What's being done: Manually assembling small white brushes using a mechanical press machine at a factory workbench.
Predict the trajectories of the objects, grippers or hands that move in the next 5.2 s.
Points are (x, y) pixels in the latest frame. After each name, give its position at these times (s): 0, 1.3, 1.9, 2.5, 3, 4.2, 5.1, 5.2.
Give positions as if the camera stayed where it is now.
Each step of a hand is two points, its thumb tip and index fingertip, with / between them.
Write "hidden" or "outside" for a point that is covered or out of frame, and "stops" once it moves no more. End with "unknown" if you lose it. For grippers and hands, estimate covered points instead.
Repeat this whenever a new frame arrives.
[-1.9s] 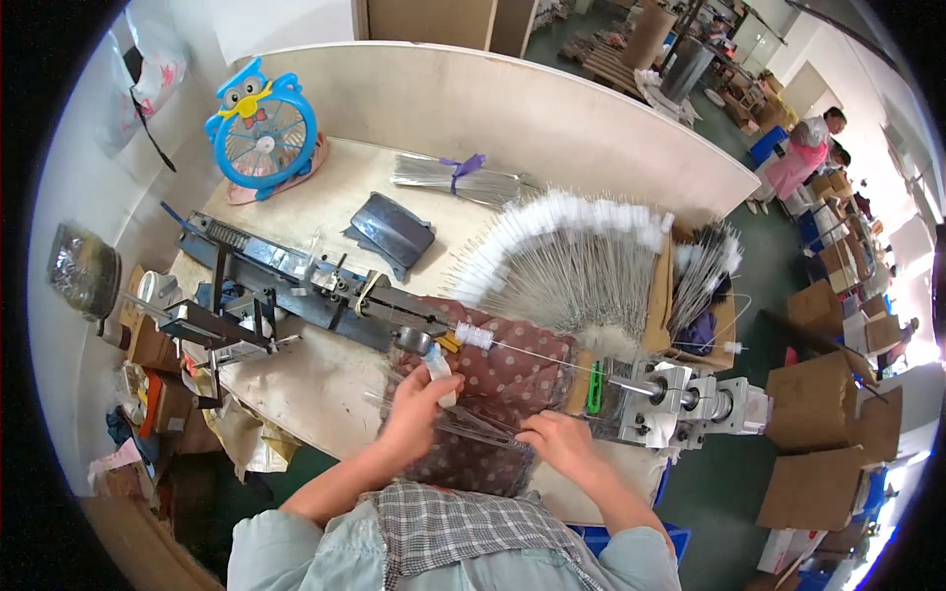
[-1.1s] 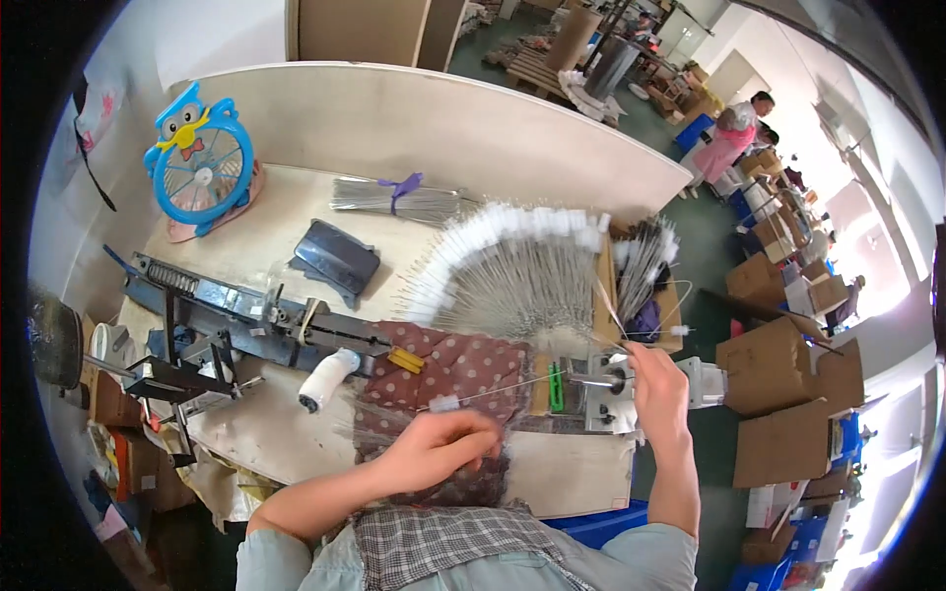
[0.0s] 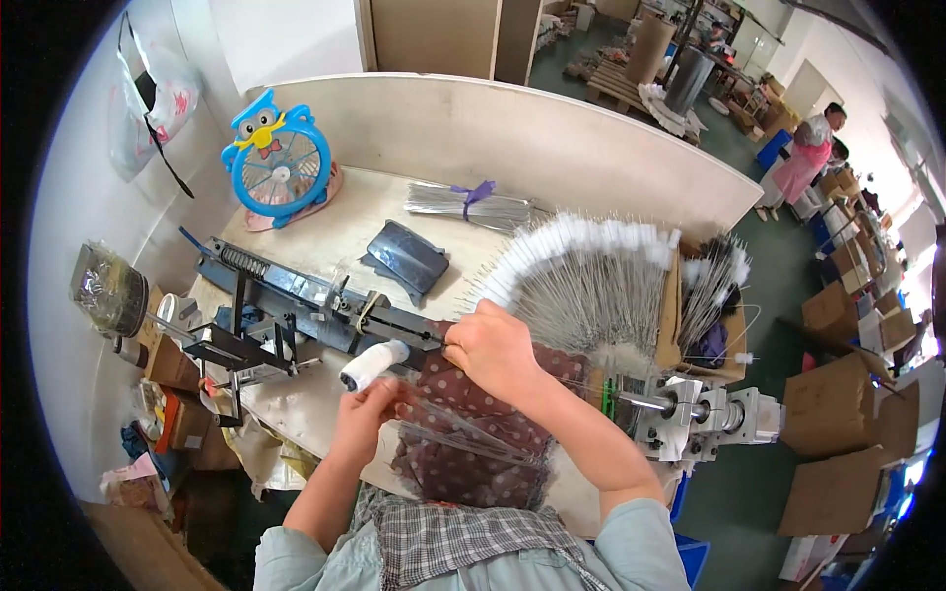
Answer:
yellow bristle clip: hidden (475, 375) (484, 381) (483, 377) (489, 398) (550, 350) (478, 355) (476, 352)
white lever handle: (372, 365) (437, 386) stops
white bristle tuft: hidden hidden hidden hidden hidden (514, 364) (466, 347) (467, 348)
left hand: (389, 379)/(405, 387) (348, 368)/(353, 371) (276, 411)/(272, 409) (311, 369)/(326, 372) (330, 373)/(338, 377) (510, 369)/(518, 372) (452, 350)/(479, 364) (441, 345)/(476, 356)
right hand: (449, 352)/(456, 349) (478, 382)/(481, 375) (490, 383)/(493, 375) (493, 380)/(495, 372) (505, 399)/(501, 386) (553, 360)/(553, 351) (490, 349)/(489, 340) (486, 355)/(489, 340)

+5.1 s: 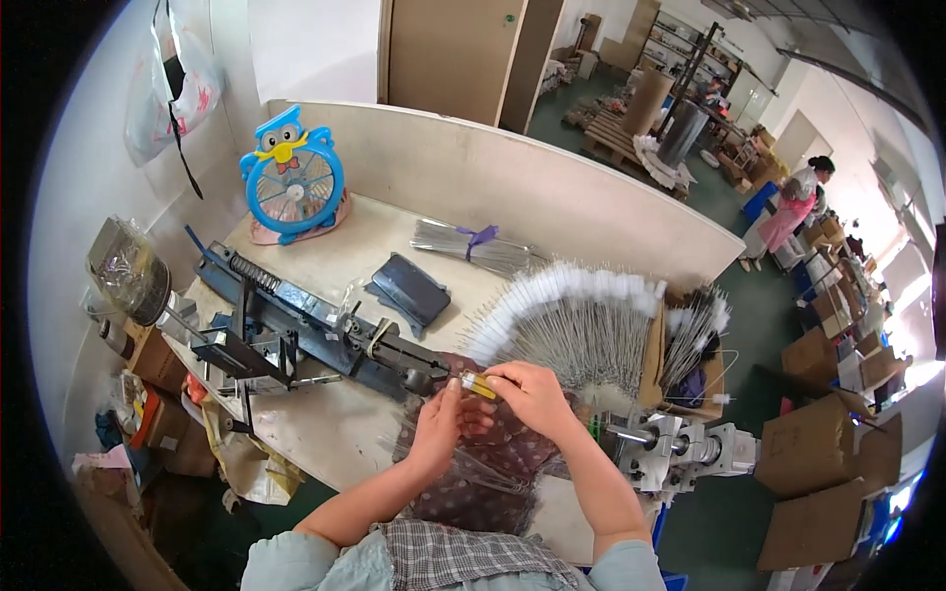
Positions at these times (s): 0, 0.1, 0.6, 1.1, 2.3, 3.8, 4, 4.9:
white bristle tuft: (467, 380) (466, 380) (473, 377) (475, 379) (470, 382) (504, 382) stops
left hand: (457, 381)/(479, 396) (446, 376)/(477, 388) (460, 385)/(472, 384) (470, 389)/(474, 384) (458, 387)/(472, 384) (431, 413)/(440, 402) (299, 409)/(304, 403) (446, 423)/(451, 421)
right hand: (493, 382)/(491, 374) (488, 387)/(491, 375) (481, 394)/(481, 374) (489, 401)/(489, 381) (482, 397)/(484, 377) (523, 437)/(523, 424) (524, 472)/(523, 461) (530, 473)/(528, 467)

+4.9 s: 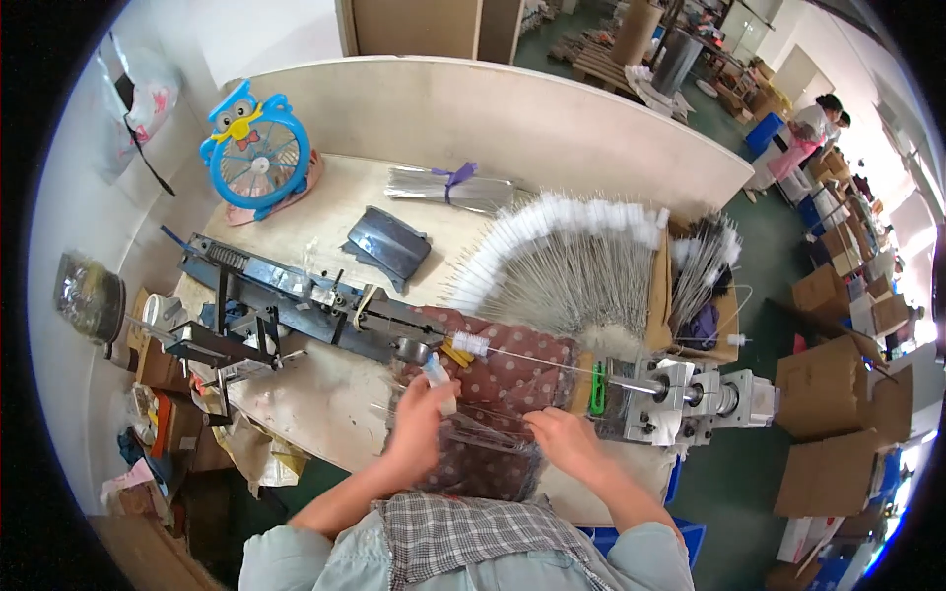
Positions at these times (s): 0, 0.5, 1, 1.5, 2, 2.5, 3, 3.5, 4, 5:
yellow bristle clip: (457, 355) (457, 355) (457, 355) (457, 355) (457, 355) (457, 355) (462, 365) (469, 377) (499, 346) (474, 331)
white lever handle: (440, 384) (387, 365) (387, 365) (387, 365) (437, 384) (432, 381) (417, 374) (417, 374) (417, 374) hidden
white bristle tuft: hidden hidden hidden hidden hidden hidden hidden hidden (474, 346) (455, 335)
left hand: (434, 384)/(441, 381) (419, 407)/(441, 430) (537, 356)/(541, 351) (471, 398)/(474, 385) (433, 367)/(427, 384) (449, 375)/(447, 374) (328, 362)/(335, 366) (287, 366)/(294, 369) (464, 360)/(472, 364) (451, 343)/(461, 350)
right hand: (532, 430)/(530, 422) (617, 398)/(609, 384) (606, 347)/(608, 335) (457, 343)/(463, 338) (440, 337)/(446, 335) (477, 377)/(476, 364) (468, 378)/(474, 368) (481, 383)/(482, 369) (515, 350)/(514, 335) (473, 336)/(476, 327)

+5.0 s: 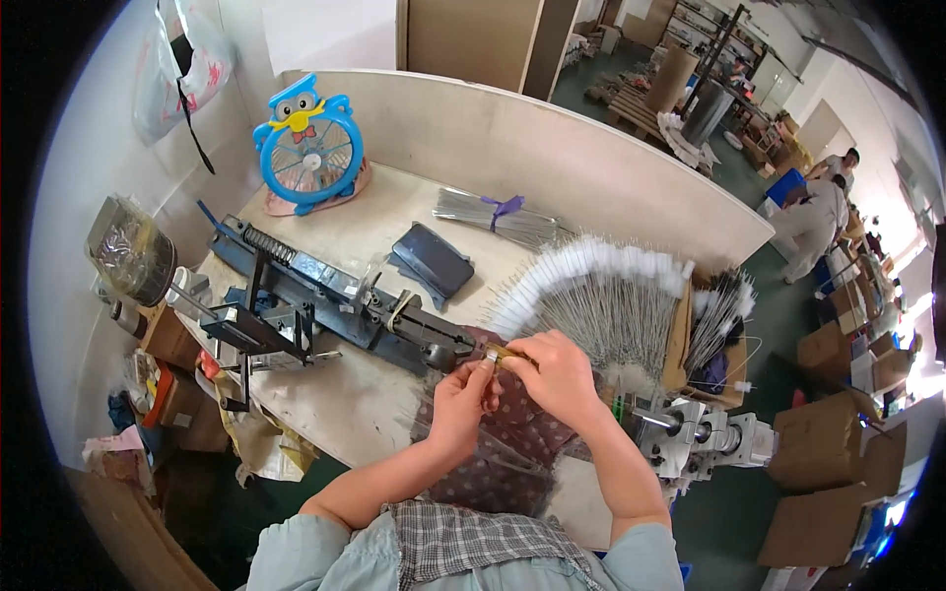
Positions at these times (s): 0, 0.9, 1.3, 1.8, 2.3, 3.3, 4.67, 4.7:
yellow bristle clip: (511, 355) (493, 355) (487, 355) (497, 354) (494, 354) (494, 352) (488, 372) (488, 372)
left hand: (486, 364)/(494, 371) (475, 361)/(484, 360) (484, 363)/(490, 358) (485, 366)/(492, 363) (474, 362)/(488, 358) (489, 365)/(489, 366) (456, 358)/(488, 365) (458, 363)/(488, 366)
right hand: (510, 359)/(513, 351) (497, 371)/(497, 354) (506, 377)/(503, 357) (512, 381)/(512, 359) (504, 377)/(504, 356) (509, 376)/(508, 355) (537, 392)/(539, 377) (537, 392)/(539, 376)

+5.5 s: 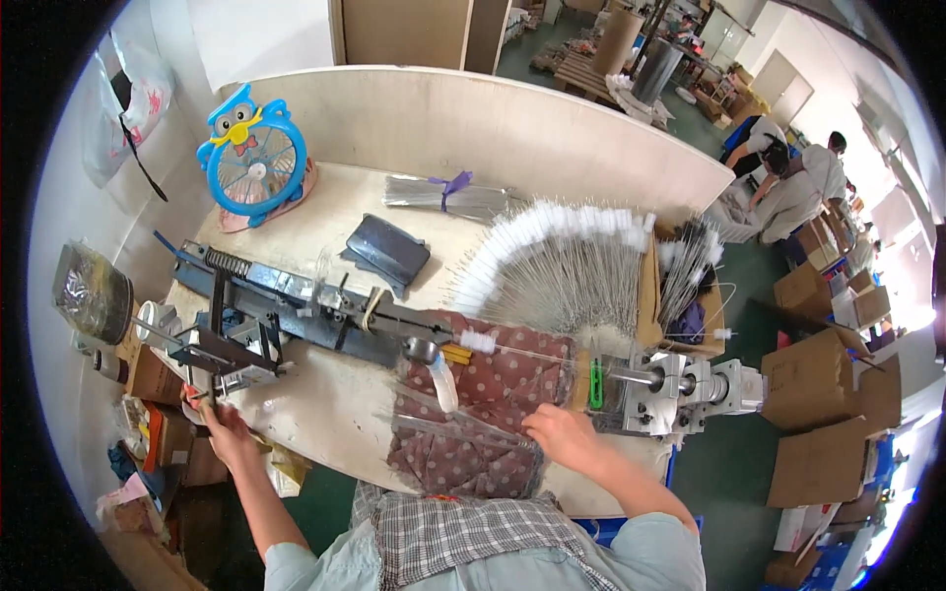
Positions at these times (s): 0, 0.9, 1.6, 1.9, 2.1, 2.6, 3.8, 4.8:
yellow bristle clip: (457, 353) (457, 353) (457, 353) (457, 353) (457, 353) (457, 353) (457, 353) (458, 372)
white lever handle: (443, 383) (412, 366) (407, 368) (407, 368) (407, 368) (407, 368) (441, 380) (426, 379)
white wire-stem brush: (517, 350) (517, 350) (551, 370) (546, 326) (537, 294) hidden hidden hidden
thin metal wire stem: hidden hidden hidden hidden hidden (590, 334) (440, 333) (462, 338)
left hand: (203, 405)/(218, 405) (407, 342)/(425, 358) (572, 380)/(579, 366) (562, 347)/(570, 336) (557, 332)/(562, 319) (443, 436)/(444, 423) (449, 375)/(425, 388) (282, 372)/(294, 376)
right hand: (530, 430)/(527, 425) (527, 428)/(526, 422) (533, 437)/(532, 429) (552, 435)/(549, 427) (556, 433)/(553, 425) (597, 356)/(596, 349) (447, 338)/(451, 333) (468, 377)/(472, 367)

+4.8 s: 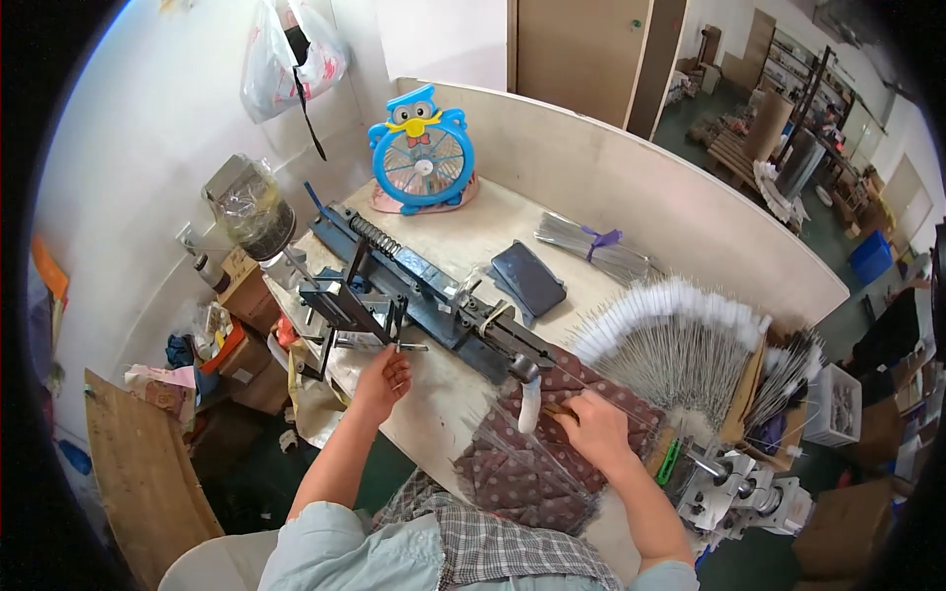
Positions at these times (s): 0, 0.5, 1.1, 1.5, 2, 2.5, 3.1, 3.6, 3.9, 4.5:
yellow bristle clip: (556, 409) (580, 410) (612, 425) (586, 367) (587, 386) (572, 375) stops
white bristle tuft: hidden (510, 400) (603, 395) (569, 374) (568, 377) (565, 374) (563, 377) (575, 383) stops
left hand: (392, 349)/(401, 358) (496, 401)/(501, 407) (590, 401)/(596, 407) (561, 382)/(567, 388) (546, 371)/(573, 385) (551, 378)/(563, 382) (561, 384)/(566, 380) stops
right hand: (562, 417)/(569, 409) (593, 415)/(597, 402) (625, 430)/(628, 416) (592, 377)/(598, 369) (581, 388)/(587, 378) (572, 392)/(578, 373) (578, 398)/(580, 380) stops

